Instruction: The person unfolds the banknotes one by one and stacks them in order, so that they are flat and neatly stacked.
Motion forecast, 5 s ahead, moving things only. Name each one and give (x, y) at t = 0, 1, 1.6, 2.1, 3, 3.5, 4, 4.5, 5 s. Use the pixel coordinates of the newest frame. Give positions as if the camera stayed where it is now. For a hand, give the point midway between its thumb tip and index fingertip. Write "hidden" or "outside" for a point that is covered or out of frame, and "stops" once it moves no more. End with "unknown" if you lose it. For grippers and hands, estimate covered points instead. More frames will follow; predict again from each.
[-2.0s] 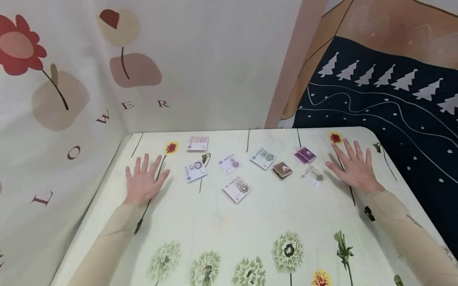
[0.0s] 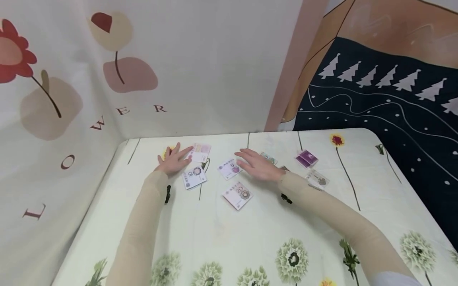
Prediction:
pink 100-yuan banknote: (200, 153) (200, 155) (199, 157) (199, 157) (225, 151) (231, 156) (235, 158) (238, 159) (240, 159)
left hand: (184, 153) (185, 154) (185, 155) (183, 152) (205, 154) (213, 155) (216, 157) (221, 156) (224, 157)
right hand: (230, 157) (201, 145) (200, 151) (203, 153) (232, 151) (235, 164) (239, 168) (240, 171) (242, 171)

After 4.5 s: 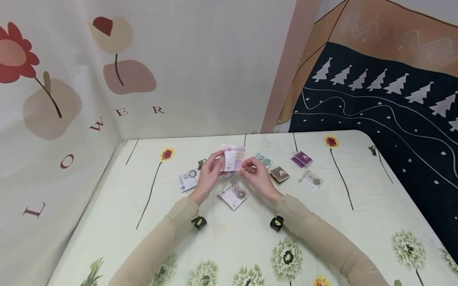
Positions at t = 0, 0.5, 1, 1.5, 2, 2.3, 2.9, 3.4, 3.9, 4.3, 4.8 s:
pink 100-yuan banknote: (234, 159) (235, 159) (234, 161) (234, 161) (236, 163) (234, 163) (235, 161) (241, 167) (248, 175) (256, 182) (267, 191)
left hand: (218, 156) (221, 157) (218, 156) (216, 155) (218, 156) (216, 156) (209, 154) (213, 163) (220, 174) (227, 180) (238, 189)
right hand: (236, 170) (238, 171) (238, 172) (242, 167) (246, 161) (244, 162) (247, 160) (256, 162) (264, 169) (271, 176) (282, 184)

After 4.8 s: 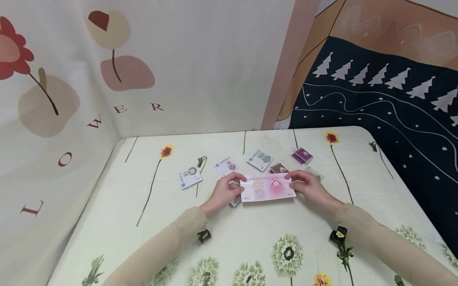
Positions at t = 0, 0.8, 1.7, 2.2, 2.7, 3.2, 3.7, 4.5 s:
pink 100-yuan banknote: (267, 188) (278, 196) (278, 200) (278, 201) (273, 201) stops
left hand: (238, 186) (250, 195) (251, 199) (251, 198) (250, 192) (244, 180) (242, 170) (240, 166)
right hand: (282, 181) (292, 187) (289, 196) (289, 195) (286, 186) (278, 168) (263, 156) (255, 159)

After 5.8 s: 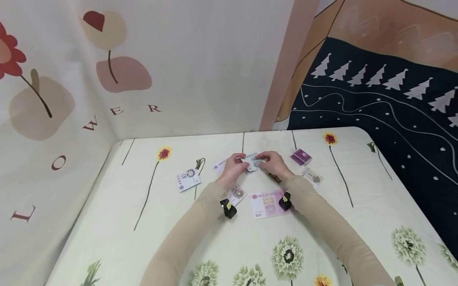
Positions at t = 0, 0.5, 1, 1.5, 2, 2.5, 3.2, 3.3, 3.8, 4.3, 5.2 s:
green 50-yuan banknote: (252, 162) (251, 161) (250, 162) (250, 162) (251, 161) (251, 162) (248, 163) (246, 164) (244, 167) (244, 171) (249, 176)
left hand: (241, 160) (243, 158) (238, 164) (235, 161) (239, 160) (239, 161) (231, 163) (230, 163) (226, 164) (230, 168) (226, 171)

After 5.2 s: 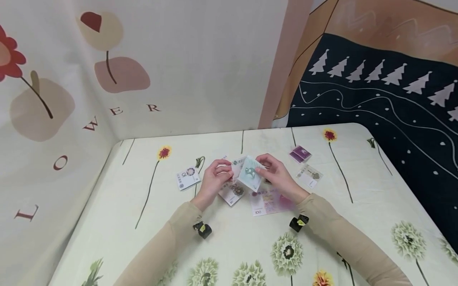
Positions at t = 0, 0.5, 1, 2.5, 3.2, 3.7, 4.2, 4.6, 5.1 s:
green 50-yuan banknote: (248, 173) (252, 174) (260, 178) (271, 188) (277, 197) stops
left hand: (225, 169) (222, 170) (230, 177) (240, 187) (248, 199) stops
right hand: (250, 165) (258, 165) (269, 167) (284, 180) (289, 191) stops

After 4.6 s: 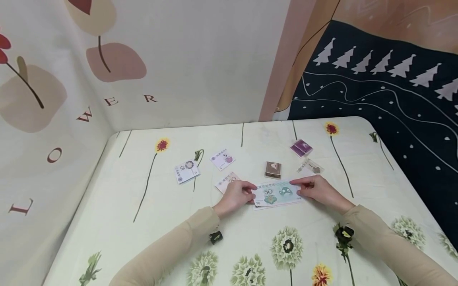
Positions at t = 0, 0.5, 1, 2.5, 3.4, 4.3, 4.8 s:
left hand: (249, 194) (249, 194) (249, 195) (221, 187) (200, 188) (206, 185) (210, 183)
right hand: (289, 188) (289, 187) (289, 188) (276, 172) (242, 177) (228, 182) (227, 182)

